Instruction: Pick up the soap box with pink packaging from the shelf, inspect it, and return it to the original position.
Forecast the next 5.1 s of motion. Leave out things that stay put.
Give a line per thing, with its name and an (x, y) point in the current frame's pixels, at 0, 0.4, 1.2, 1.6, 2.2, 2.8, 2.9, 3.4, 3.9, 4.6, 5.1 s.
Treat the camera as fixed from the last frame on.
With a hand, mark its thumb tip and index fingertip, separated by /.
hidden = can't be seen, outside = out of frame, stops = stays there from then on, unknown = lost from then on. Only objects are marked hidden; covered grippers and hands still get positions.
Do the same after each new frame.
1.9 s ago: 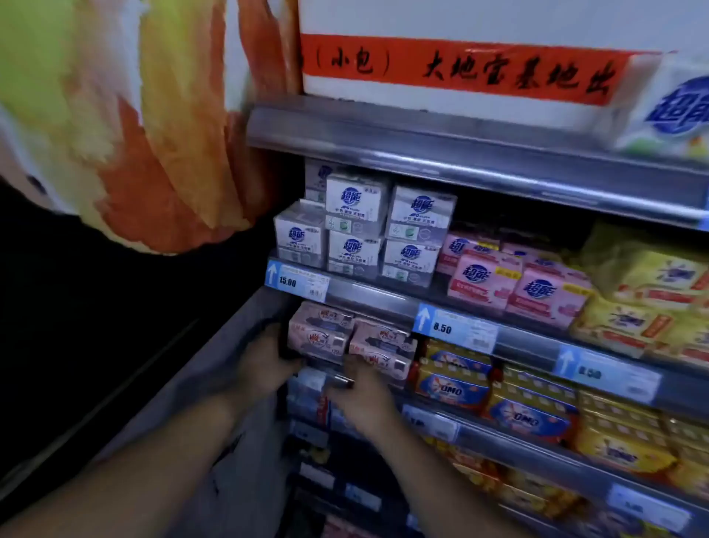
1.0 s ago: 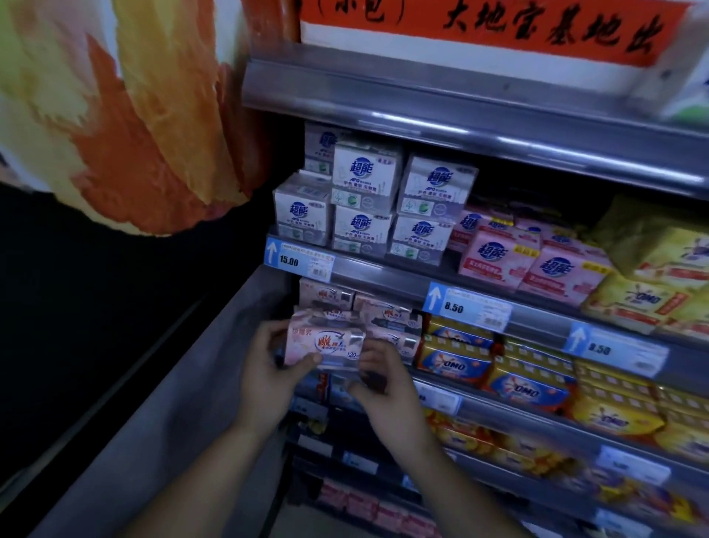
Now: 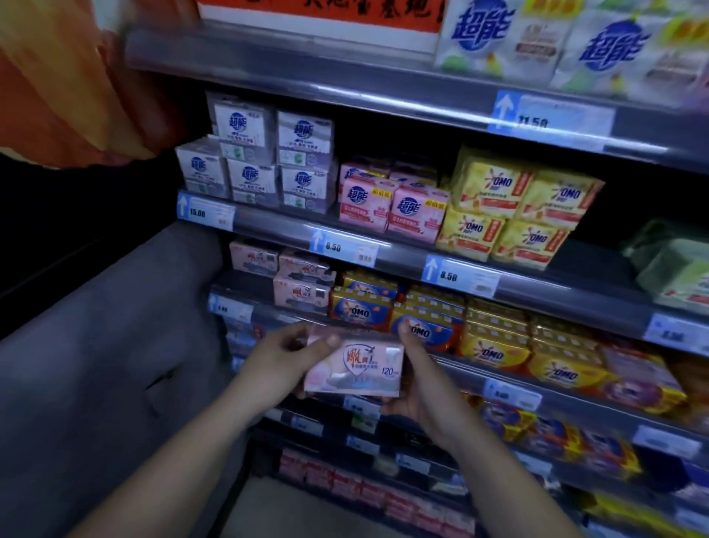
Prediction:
pink soap box: (354, 364) (343, 351) (243, 288) (240, 276) (246, 270) stops
pink soap box: (302, 287) (302, 287) (302, 287) (302, 287) (302, 287) (300, 281) (302, 282) (314, 322) (352, 333) (344, 353) (338, 331)
left hand: (334, 338)/(332, 334) (322, 361)/(318, 336) (222, 291)/(222, 270) (231, 280)/(226, 259) (229, 296)/(215, 280) (281, 301)/(275, 273) (281, 298)/(273, 275) (287, 341)/(294, 294) (321, 351)/(330, 298) (330, 393)/(342, 313) (296, 312)/(317, 303)
right hand: (392, 325)/(363, 350) (372, 362)/(385, 307) (257, 316)/(279, 285) (237, 308)/(267, 268) (285, 318)/(289, 297) (307, 316)/(320, 284) (312, 315)/(323, 285) (310, 348)/(342, 300) (353, 359)/(379, 319) (363, 338)/(367, 324) (349, 348)/(370, 307)

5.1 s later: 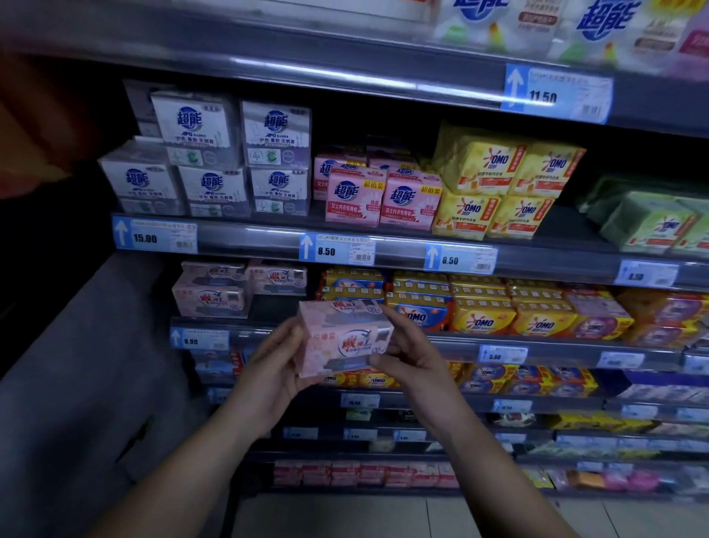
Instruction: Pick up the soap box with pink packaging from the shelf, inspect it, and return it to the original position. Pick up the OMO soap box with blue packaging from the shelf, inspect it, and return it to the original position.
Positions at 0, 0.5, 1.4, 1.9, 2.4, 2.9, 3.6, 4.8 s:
pink soap box: (345, 338) (312, 322) (279, 296) stops
blue OMO soap pack: (352, 295) (352, 295) (352, 295) (353, 302) (360, 307) (422, 334) (406, 329) (349, 311)
left hand: (301, 331)/(318, 314) (278, 324)/(280, 313) (263, 314)/(239, 314) (344, 313)/(329, 277) (347, 318)/(323, 285) (405, 343)/(400, 331) (378, 348)/(371, 337) (317, 322)/(314, 311)
right hand: (370, 356)/(378, 307) (331, 346)/(345, 328) (307, 338)/(309, 306) (383, 331)/(373, 313) (398, 329)/(404, 301) (451, 334)/(451, 322) (442, 344)/(446, 334) (371, 344)/(376, 307)

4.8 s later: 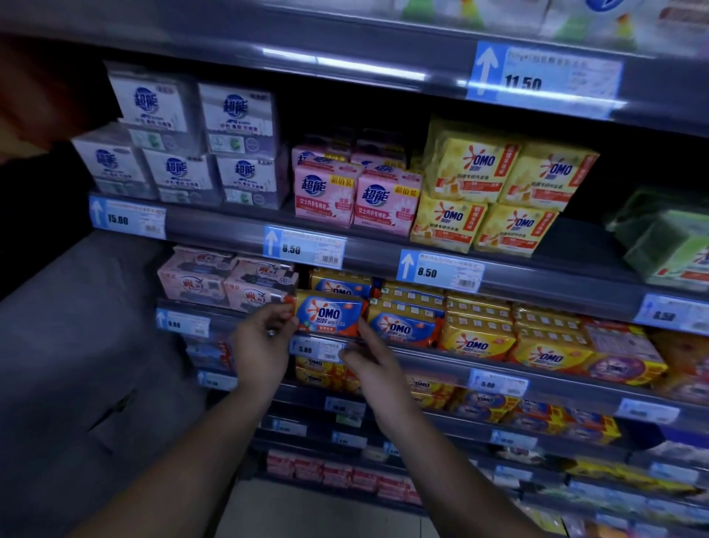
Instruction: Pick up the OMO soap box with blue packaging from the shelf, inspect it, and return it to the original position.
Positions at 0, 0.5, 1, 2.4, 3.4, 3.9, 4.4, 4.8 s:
blue OMO soap pack: (403, 323) (403, 323) (403, 324) (504, 355) (514, 358) (481, 339) (401, 325) (398, 325)
left hand: (293, 321)/(290, 310) (297, 313)/(293, 315) (380, 344)/(376, 313) (483, 374)/(477, 340) (468, 351)/(473, 350) (448, 343)/(447, 326) (377, 328)/(369, 305) (372, 339)/(362, 309)
right hand: (338, 352)/(354, 313) (332, 351)/(350, 313) (424, 359)/(428, 333) (532, 375)/(552, 368) (563, 363)/(565, 364) (507, 362)/(522, 354) (433, 359)/(434, 332) (422, 363)/(429, 326)

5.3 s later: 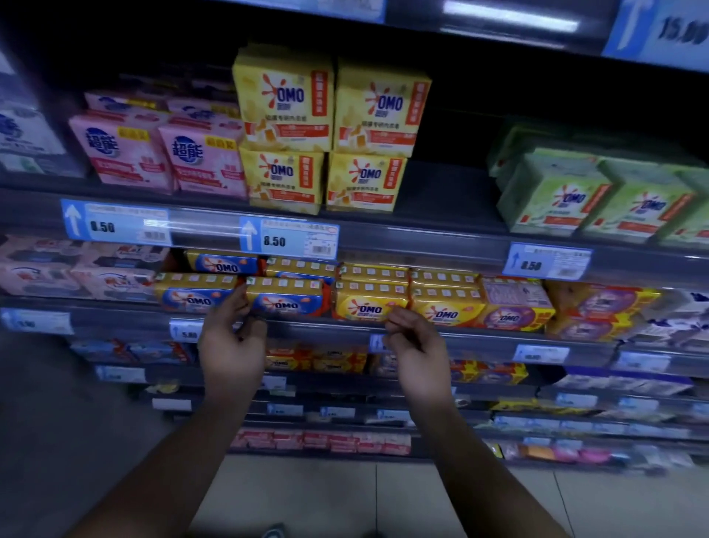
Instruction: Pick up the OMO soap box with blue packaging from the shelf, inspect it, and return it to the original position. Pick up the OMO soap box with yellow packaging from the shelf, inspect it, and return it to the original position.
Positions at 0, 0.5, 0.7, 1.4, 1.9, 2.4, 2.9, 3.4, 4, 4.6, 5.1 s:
yellow OMO soap pack: (371, 302) (374, 302) (376, 302) (406, 322) (427, 342) (429, 332) (414, 332) (386, 316) (368, 305) (374, 301) (374, 301)
left hand: (253, 318)/(242, 286) (352, 333)/(341, 301) (354, 328)/(337, 296) (385, 331)/(365, 308) (365, 330)/(376, 335) (368, 323)/(380, 328) (373, 326)/(369, 315) (348, 328)/(344, 317) (335, 309)/(326, 302) (345, 317)/(326, 315) (435, 346)/(412, 306)
right hand: (391, 336)/(390, 314) (405, 336)/(408, 309) (404, 333)/(410, 305) (435, 329)/(442, 305) (471, 327)/(466, 331) (470, 324)/(465, 325) (453, 323)/(459, 316) (427, 328)/(434, 305) (415, 347)/(411, 312) (432, 350)/(428, 319) (480, 344)/(485, 316)

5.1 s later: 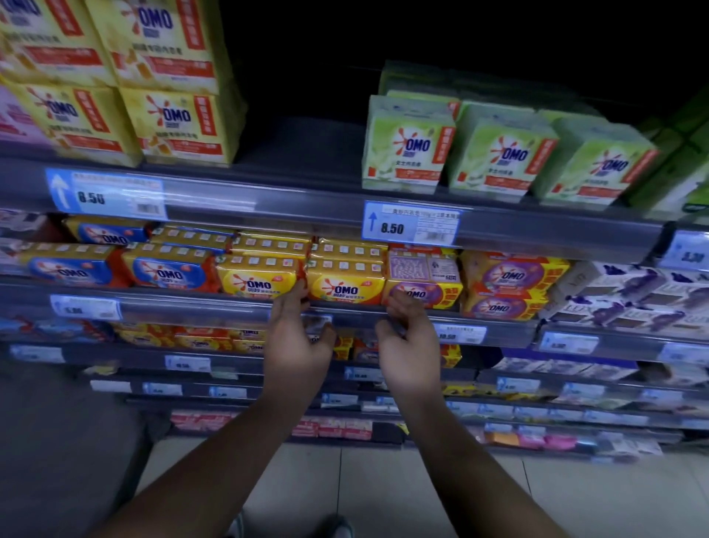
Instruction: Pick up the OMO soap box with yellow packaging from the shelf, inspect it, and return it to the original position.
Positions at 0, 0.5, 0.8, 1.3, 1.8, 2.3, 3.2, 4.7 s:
yellow OMO soap pack: (346, 282) (350, 284) (352, 284) (339, 302) (340, 327) (329, 318) (356, 295) (367, 281)
left hand: (328, 323)/(305, 280) (326, 310)/(311, 297) (326, 293)/(310, 267) (301, 305)/(298, 278) (281, 307)/(286, 308) (268, 292)/(273, 305) (301, 299)/(308, 292) (419, 309)/(408, 255)
right hand: (380, 321)/(390, 292) (367, 327)/(381, 292) (371, 330)/(380, 298) (366, 310)/(382, 279) (392, 314)/(386, 315) (393, 308)/(391, 321) (404, 294)/(402, 296) (456, 328)/(465, 298)

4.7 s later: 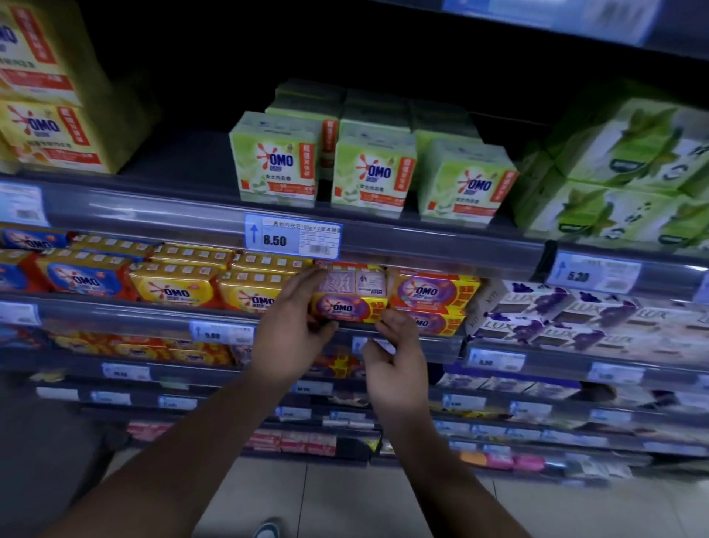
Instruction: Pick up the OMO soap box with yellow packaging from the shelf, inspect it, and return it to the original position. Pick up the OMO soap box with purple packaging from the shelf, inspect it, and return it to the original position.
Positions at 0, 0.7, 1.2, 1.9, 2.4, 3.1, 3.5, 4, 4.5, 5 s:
purple OMO soap pack: (350, 294) (353, 295) (353, 294) (331, 318) (343, 330) (344, 337) (346, 342) (346, 342) (348, 332) (348, 312)
left hand: (336, 322)/(326, 267) (337, 320)/(323, 278) (343, 319)/(323, 267) (316, 344)/(305, 278) (313, 352)/(301, 287) (314, 361)/(312, 299) (309, 360)/(314, 305) (306, 367)/(309, 299) (314, 348)/(311, 298) (320, 327)/(311, 298)
right hand: (369, 341)/(379, 311) (375, 339)/(387, 309) (385, 336)/(395, 312) (354, 354)/(378, 301) (368, 350)/(383, 304) (383, 353)/(384, 314) (375, 377)/(394, 308) (383, 368)/(399, 316) (381, 346)/(394, 309) (373, 350)/(389, 309)

